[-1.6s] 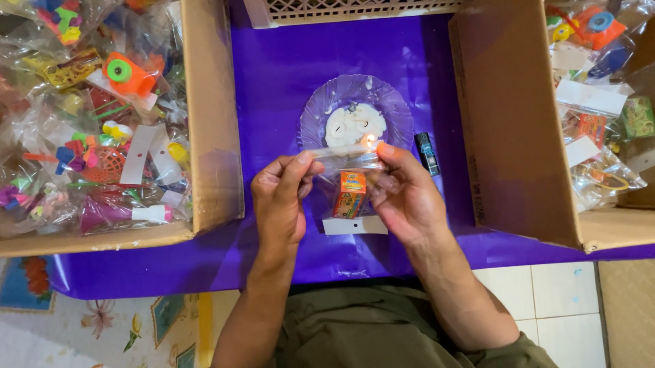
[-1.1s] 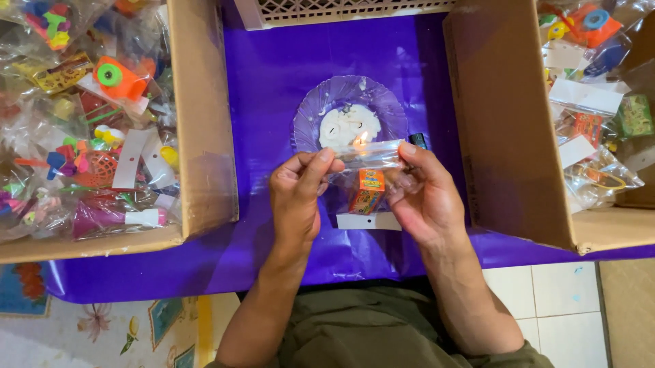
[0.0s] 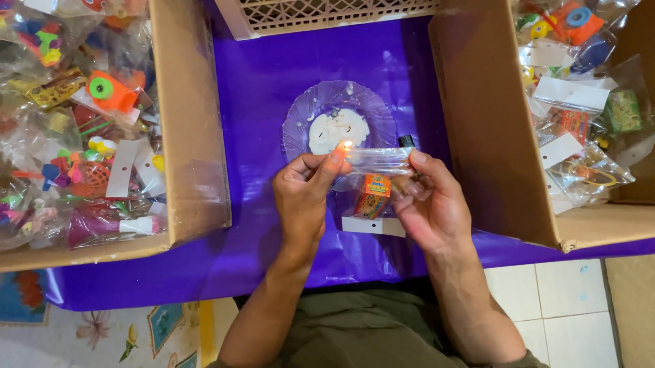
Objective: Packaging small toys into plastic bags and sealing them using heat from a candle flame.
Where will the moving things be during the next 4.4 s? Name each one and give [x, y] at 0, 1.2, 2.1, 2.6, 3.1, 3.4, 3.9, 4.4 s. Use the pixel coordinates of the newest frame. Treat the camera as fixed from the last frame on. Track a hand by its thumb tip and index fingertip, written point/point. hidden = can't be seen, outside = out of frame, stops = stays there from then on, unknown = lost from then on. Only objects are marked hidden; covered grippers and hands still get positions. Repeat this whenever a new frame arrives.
clear plastic bag with small orange toy box and white header card: [375, 192] [314, 199] [329, 191] [333, 193] [375, 195] [375, 195] [334, 196] [321, 197]
left hand: [342, 151]/[338, 161] [272, 169]/[272, 178] [289, 161]/[288, 171] [293, 162]/[292, 170] [348, 155]/[342, 162] [347, 154]/[342, 162] [297, 162]/[295, 169] [280, 166]/[278, 174]
right hand: [418, 156]/[420, 166] [336, 160]/[341, 170] [360, 155]/[362, 164] [362, 156]/[365, 165] [414, 162]/[416, 174] [414, 164]/[417, 177] [366, 159]/[370, 170] [346, 160]/[351, 166]

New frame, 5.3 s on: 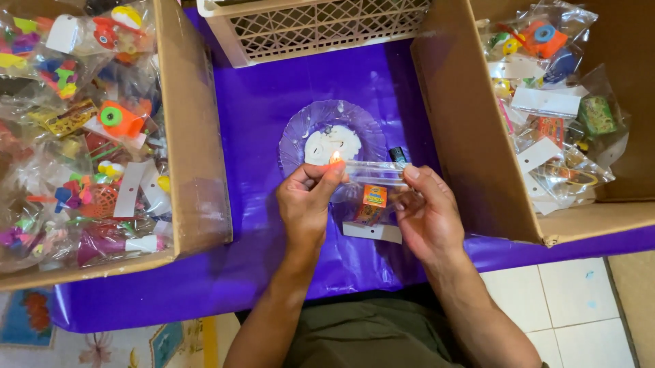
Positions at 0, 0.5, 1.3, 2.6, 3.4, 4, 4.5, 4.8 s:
clear plastic bag with small orange toy box and white header card: [374, 200] [343, 199] [333, 242] [333, 248] [336, 242] [327, 225] [323, 214] [310, 213]
left hand: [343, 164]/[337, 170] [308, 169]/[305, 172] [322, 241]/[312, 209] [332, 244]/[323, 232] [323, 234]/[320, 221] [298, 209]/[297, 198] [287, 193]/[287, 189] [271, 194]/[274, 196]
right hand: [408, 169]/[410, 179] [373, 165]/[377, 175] [349, 235]/[355, 207] [335, 239]/[334, 231] [360, 226]/[359, 223] [362, 208]/[362, 207] [350, 183]/[349, 186] [334, 178]/[334, 184]

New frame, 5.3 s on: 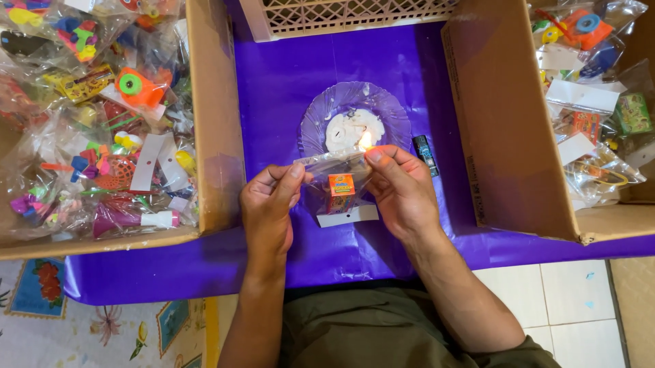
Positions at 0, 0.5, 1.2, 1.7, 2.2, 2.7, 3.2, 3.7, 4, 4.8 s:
clear plastic bag with small orange toy box and white header card: [341, 189] [364, 181] [394, 181] [400, 182] [376, 181] [350, 182] [334, 196] [351, 230] [353, 228] [351, 233]
left hand: [300, 167]/[301, 173] [326, 157]/[325, 164] [362, 153]/[359, 158] [369, 151]/[366, 158] [345, 152]/[343, 156] [314, 158]/[313, 164] [296, 184]/[295, 188] [321, 218]/[312, 219] [325, 219]/[318, 219] [343, 230]/[335, 226]
right hand: [367, 150]/[365, 155] [395, 143]/[391, 147] [433, 150]/[429, 153] [444, 151]/[439, 155] [416, 148]/[413, 153] [382, 144]/[381, 150] [372, 167]/[372, 175] [378, 215]/[379, 205] [383, 218]/[388, 181] [359, 232]/[366, 224]

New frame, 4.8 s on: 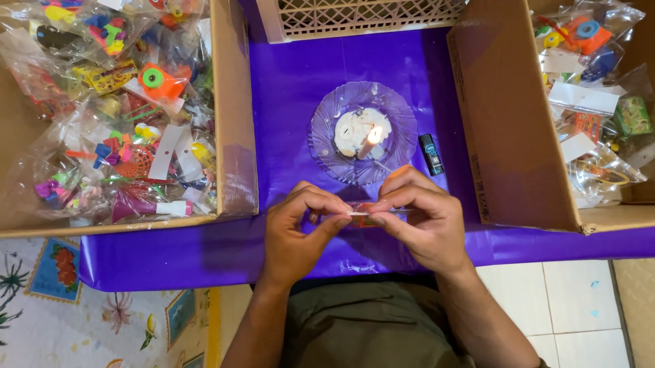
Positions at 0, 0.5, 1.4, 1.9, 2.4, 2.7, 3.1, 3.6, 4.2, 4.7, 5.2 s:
clear plastic bag with small orange toy box and white header card: [360, 218] [365, 218] [362, 216] [356, 236] [355, 233] [353, 230] [356, 228] [354, 216] [351, 202] [351, 195] [340, 185]
left hand: [354, 214]/[345, 211] [365, 239]/[340, 174] [356, 214]/[350, 210] [375, 238]/[377, 224] [347, 206]/[343, 203] [344, 209]/[341, 200] [343, 209]/[342, 204] [336, 196]/[335, 199] [323, 178]/[328, 183] [318, 171]/[321, 174] [307, 157]/[309, 163]
right hand: [368, 217]/[375, 209] [368, 217]/[375, 213] [389, 204]/[400, 195] [385, 221]/[381, 216] [384, 211]/[387, 194] [386, 207]/[387, 198] [392, 201]/[392, 195] [390, 180]/[390, 180] [386, 168]/[386, 171] [384, 161]/[384, 165] [370, 150]/[373, 156]

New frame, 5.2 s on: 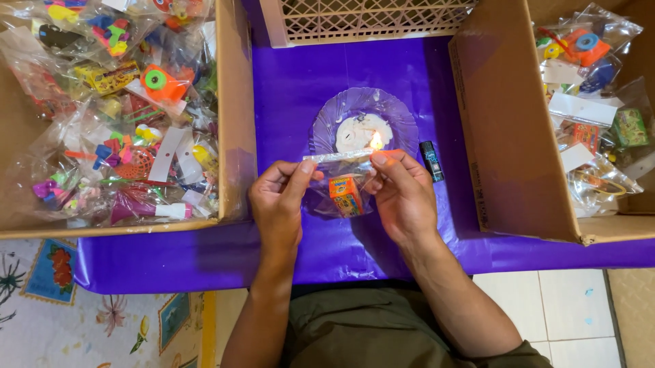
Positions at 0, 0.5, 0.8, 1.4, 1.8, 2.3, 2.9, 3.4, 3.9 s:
clear plastic bag with small orange toy box and white header card: [345, 190] [347, 189] [346, 191] [351, 190] [364, 186] [383, 184] [399, 187] [392, 186] [363, 184]
left hand: [313, 162]/[315, 168] [314, 158]/[316, 166] [310, 161]/[314, 167] [315, 158]/[317, 167] [328, 156]/[329, 164] [354, 148]/[353, 156] [377, 148]/[373, 158] [371, 146]/[367, 155] [334, 148]/[334, 157]
right hand: [376, 156]/[379, 163] [376, 153]/[380, 160] [373, 155]/[380, 164] [377, 154]/[383, 161] [392, 152]/[396, 158] [415, 151]/[420, 157] [437, 157]/[439, 165] [430, 158]/[434, 167] [398, 151]/[402, 160]

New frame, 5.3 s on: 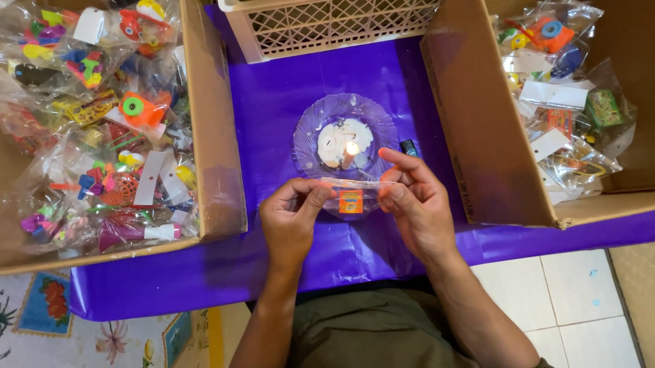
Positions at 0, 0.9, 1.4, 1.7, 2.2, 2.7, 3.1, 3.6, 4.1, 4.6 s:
clear plastic bag with small orange toy box and white header card: [351, 199] [364, 216] [385, 229] [397, 243] [399, 257] [404, 257] [636, 157] [553, 153] [614, 156] [581, 184]
left hand: [329, 184]/[328, 190] [363, 213]/[363, 208] [380, 221]/[383, 217] [401, 237]/[400, 223] [402, 251]/[397, 254] [407, 256]/[403, 242] [358, 223]/[364, 215] [349, 226]/[357, 218] [347, 225]/[354, 219] [342, 227]/[349, 220]
right hand: [390, 185]/[388, 152] [383, 202]/[382, 195] [397, 215]/[395, 207] [413, 240]/[410, 222] [402, 280]/[402, 223] [408, 275]/[409, 240] outside [548, 138]/[536, 100] [630, 143]/[615, 146] [547, 150]/[564, 126]

